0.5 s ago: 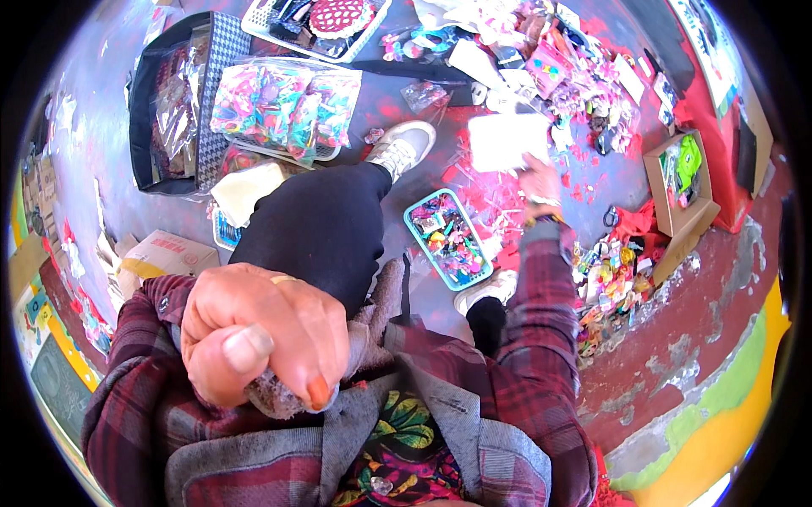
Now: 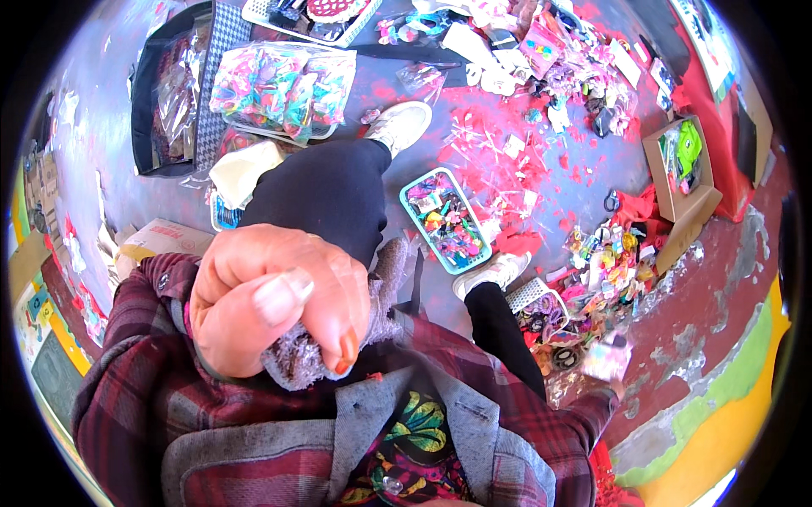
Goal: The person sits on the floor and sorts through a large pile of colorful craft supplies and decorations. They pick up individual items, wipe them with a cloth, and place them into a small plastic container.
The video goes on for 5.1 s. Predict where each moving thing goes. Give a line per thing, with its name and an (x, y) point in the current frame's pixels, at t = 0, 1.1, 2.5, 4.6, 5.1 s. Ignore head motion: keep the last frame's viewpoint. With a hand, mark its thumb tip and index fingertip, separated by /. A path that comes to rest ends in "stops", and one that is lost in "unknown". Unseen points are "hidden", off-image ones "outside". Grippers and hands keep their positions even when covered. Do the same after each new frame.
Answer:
small pink wrapped trinket: (370, 117) (391, 68) hidden hidden hidden
mauve-gray wiping cloth: (297, 357) (210, 267) (258, 332) (284, 322) (217, 261)
left hand: (337, 301)/(376, 366) (151, 195)/(217, 284) (201, 234)/(255, 310) (207, 206)/(268, 287) (147, 171)/(209, 259)
right hand: (597, 364)/(601, 356) (399, 94)/(396, 91) (605, 306)/(610, 306) (576, 233)/(576, 227) (451, 67)/(463, 73)

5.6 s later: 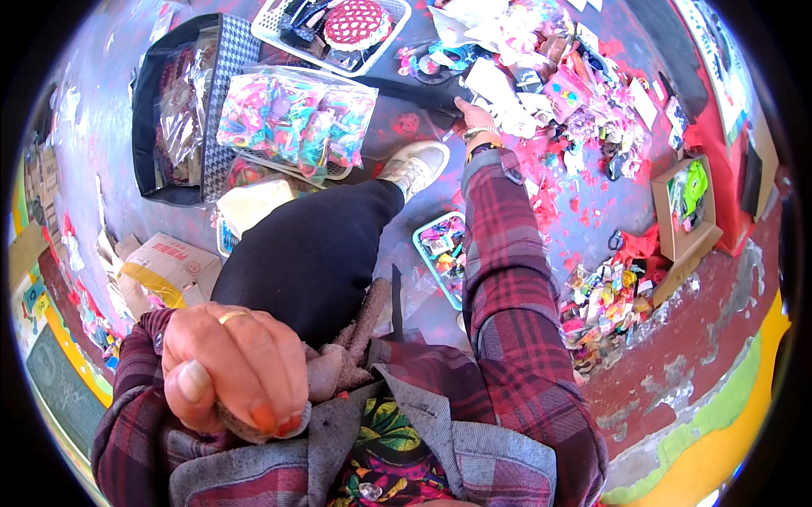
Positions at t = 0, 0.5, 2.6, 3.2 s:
long black strip with black cards: (421, 95) (534, 177) (545, 235) (560, 246)
mauve-gray wiping cloth: (256, 426) (312, 458) (458, 464) (457, 465)
left hand: (184, 370)/(256, 421) (231, 407)/(295, 441) (430, 457)/(440, 465) (428, 460)/(435, 467)
right hand: (458, 97)/(458, 105) (548, 205)/(556, 197) (557, 226)/(555, 220) (551, 230)/(558, 231)

